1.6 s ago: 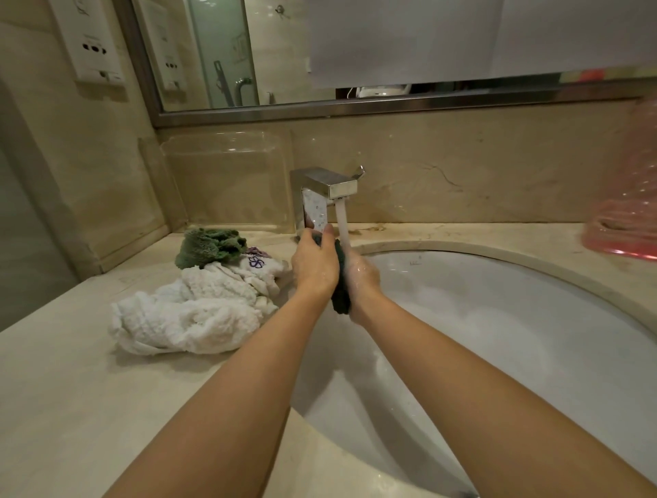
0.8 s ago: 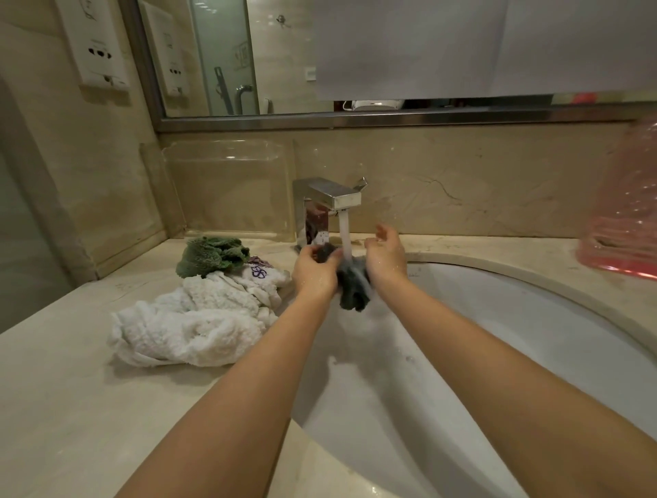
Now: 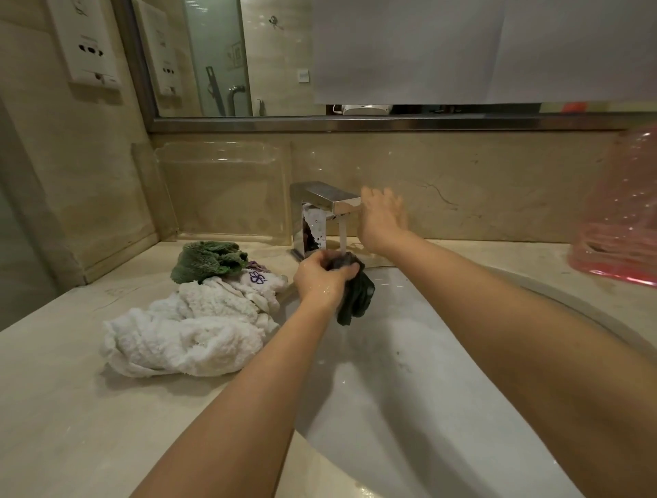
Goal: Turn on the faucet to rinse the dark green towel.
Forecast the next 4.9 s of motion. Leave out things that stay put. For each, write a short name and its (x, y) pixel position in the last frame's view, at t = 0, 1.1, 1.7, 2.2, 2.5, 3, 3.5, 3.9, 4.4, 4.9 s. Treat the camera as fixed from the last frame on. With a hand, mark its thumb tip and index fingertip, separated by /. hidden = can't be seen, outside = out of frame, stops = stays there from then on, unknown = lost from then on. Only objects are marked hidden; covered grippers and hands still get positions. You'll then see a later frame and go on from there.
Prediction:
dark green towel: (354, 287) (347, 280) (349, 295) (352, 282) (360, 268) (354, 278) (347, 304) (337, 305) (363, 309) (401, 299)
left hand: (357, 263)/(345, 252) (327, 249)/(329, 241) (340, 250)/(344, 264) (347, 244)/(319, 256) (342, 251)/(340, 257) (365, 257)/(341, 254) (317, 234)/(331, 250) (307, 227)/(325, 238) (321, 249)/(343, 264) (352, 294)/(338, 293)
right hand: (371, 216)/(364, 192) (355, 271)/(352, 273) (363, 248)/(360, 254) (375, 241)/(368, 250) (358, 250)/(363, 252) (368, 242)/(364, 264) (354, 284)/(349, 286) (355, 255)/(345, 276) (379, 262)/(389, 248) (406, 259)/(418, 244)

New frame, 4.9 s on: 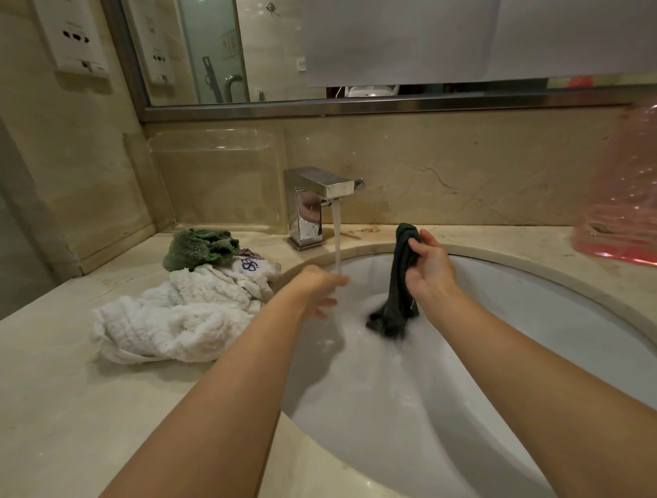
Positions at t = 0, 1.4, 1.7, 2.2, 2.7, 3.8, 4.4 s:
dark green towel: (398, 285) (385, 281) (387, 281) (363, 295) (354, 302) (331, 295) (344, 309)
left hand: (348, 281)/(335, 281) (346, 252)/(337, 253) (341, 248)/(338, 247) (320, 234)/(332, 234) (321, 226)/(335, 228) (312, 230)/(323, 238) (330, 252)/(326, 260)
right hand: (403, 244)/(415, 229) (421, 240)/(432, 231) (424, 242)/(434, 231) (396, 258)/(401, 228) (358, 274)/(362, 283) (352, 260)/(346, 272) (357, 252)/(350, 258)

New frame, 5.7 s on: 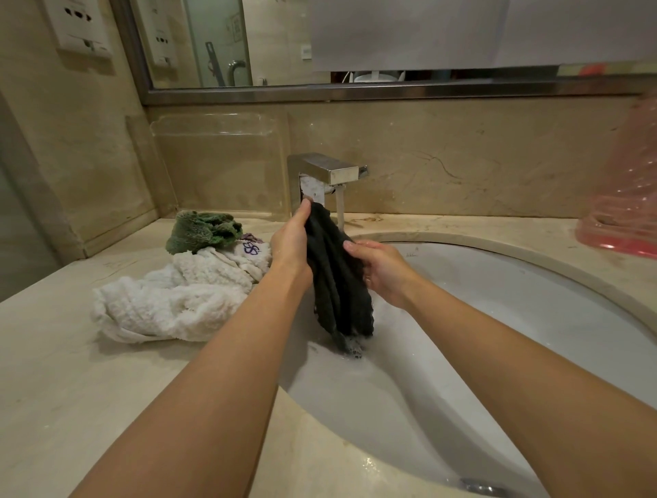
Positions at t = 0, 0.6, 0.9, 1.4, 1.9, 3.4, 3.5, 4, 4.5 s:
dark green towel: (339, 277) (357, 297) (369, 284) (362, 275) (365, 276) (336, 264) (340, 266) (325, 270) (350, 289)
left hand: (312, 201)/(324, 212) (337, 224)/(360, 258) (339, 235)/(343, 292) (331, 221)/(344, 233) (336, 206)/(356, 226) (319, 217)/(296, 209) (317, 217)/(291, 211) (303, 215)/(289, 205) (347, 232)/(321, 235)
right hand: (340, 244)/(336, 248) (348, 244)/(342, 257) (369, 228)/(359, 242) (392, 215)/(363, 232) (406, 216)/(368, 235) (370, 243)/(377, 230) (372, 239)/(378, 228) (340, 258)/(335, 259) (373, 223)/(373, 231)

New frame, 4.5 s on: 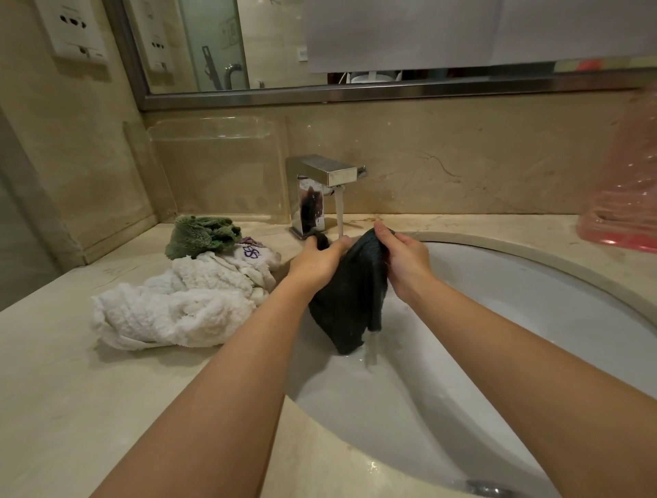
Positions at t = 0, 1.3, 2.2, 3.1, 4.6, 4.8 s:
dark green towel: (351, 291) (371, 265) (335, 267) (342, 267) (350, 277) (345, 280)
left hand: (346, 233)/(321, 237) (341, 232)/(338, 233) (304, 220)/(325, 229) (321, 222)/(329, 239) (335, 223)/(340, 234) (330, 227)/(347, 242)
right hand: (373, 224)/(372, 232) (418, 222)/(418, 237) (353, 256)/(346, 253) (363, 231)/(346, 233) (343, 231)/(342, 252) (349, 226)/(340, 250)

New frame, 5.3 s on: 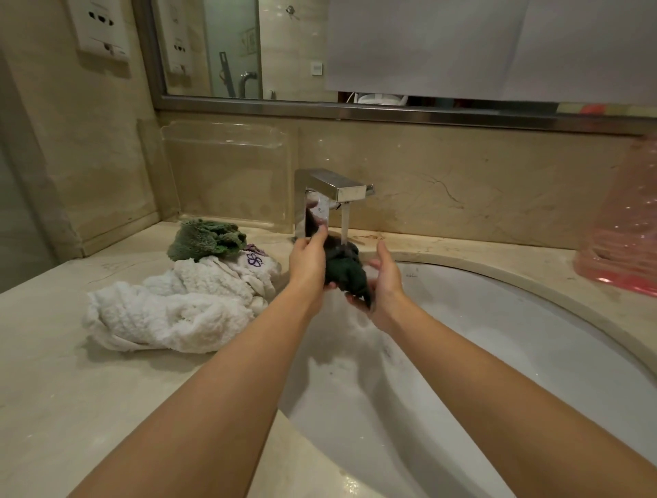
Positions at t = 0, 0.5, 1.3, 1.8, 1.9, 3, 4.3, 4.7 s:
dark green towel: (345, 270) (347, 287) (360, 284) (358, 296) (355, 294) (354, 282) (343, 302) (344, 285)
left hand: (324, 226)/(330, 236) (343, 245)/(345, 244) (331, 241)/(324, 247) (348, 261)/(328, 262) (343, 252)/(336, 260) (346, 246)/(332, 253) (358, 272)/(365, 290) (347, 244)/(359, 281)
right hand: (375, 242)/(356, 262) (344, 256)/(330, 263) (365, 260)/(346, 275) (357, 259)/(348, 280) (355, 256)/(350, 278) (364, 251)/(348, 275) (349, 245)/(350, 276) (350, 257)/(358, 246)

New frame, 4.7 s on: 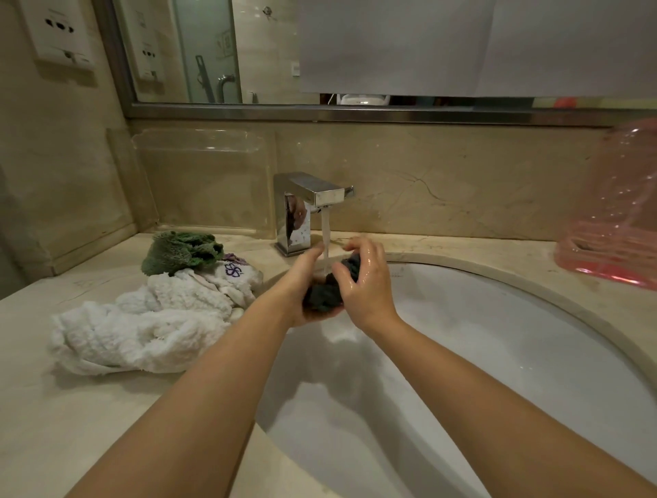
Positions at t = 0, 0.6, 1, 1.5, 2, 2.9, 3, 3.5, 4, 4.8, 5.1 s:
dark green towel: (328, 290) (321, 300) (343, 293) (349, 305) (346, 310) (385, 292) (389, 289) (388, 314) (505, 300) (639, 320) (639, 320)
left hand: (329, 247)/(343, 284) (318, 257)/(331, 276) (307, 245)/(316, 256) (322, 245)/(330, 259) (328, 245)/(336, 258) (370, 295)/(372, 273) (372, 292)/(370, 278) (397, 345)/(384, 330) (456, 347)/(472, 283) (489, 378)/(509, 386) (320, 396)/(345, 400)
right hand: (332, 260)/(341, 249) (322, 246)/(314, 276) (346, 218)/(348, 188) (335, 201)/(339, 184) (338, 234)/(339, 217) (385, 315)/(395, 311) (395, 291)/(392, 295) (393, 303)/(389, 298) (538, 297)/(530, 275) (534, 313)/(504, 301) (545, 374)/(530, 354)

